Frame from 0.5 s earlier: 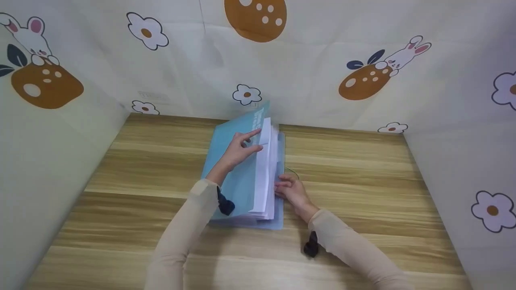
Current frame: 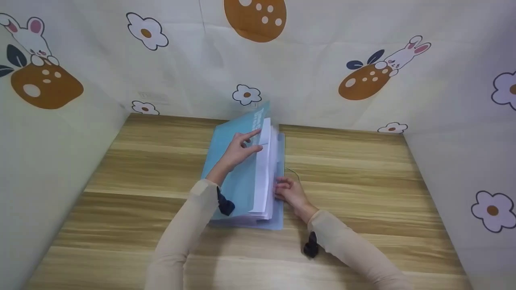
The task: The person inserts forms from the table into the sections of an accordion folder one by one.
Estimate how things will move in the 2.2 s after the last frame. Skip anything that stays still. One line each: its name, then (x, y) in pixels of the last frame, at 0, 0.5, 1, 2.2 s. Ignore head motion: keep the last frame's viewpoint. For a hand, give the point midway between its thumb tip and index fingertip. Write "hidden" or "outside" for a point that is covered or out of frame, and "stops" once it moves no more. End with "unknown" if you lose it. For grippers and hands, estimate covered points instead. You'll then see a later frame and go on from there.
left hand: (258, 140) (258, 140) (264, 145) (273, 165)
right hand: (272, 188) (282, 182) (303, 174) (338, 166)

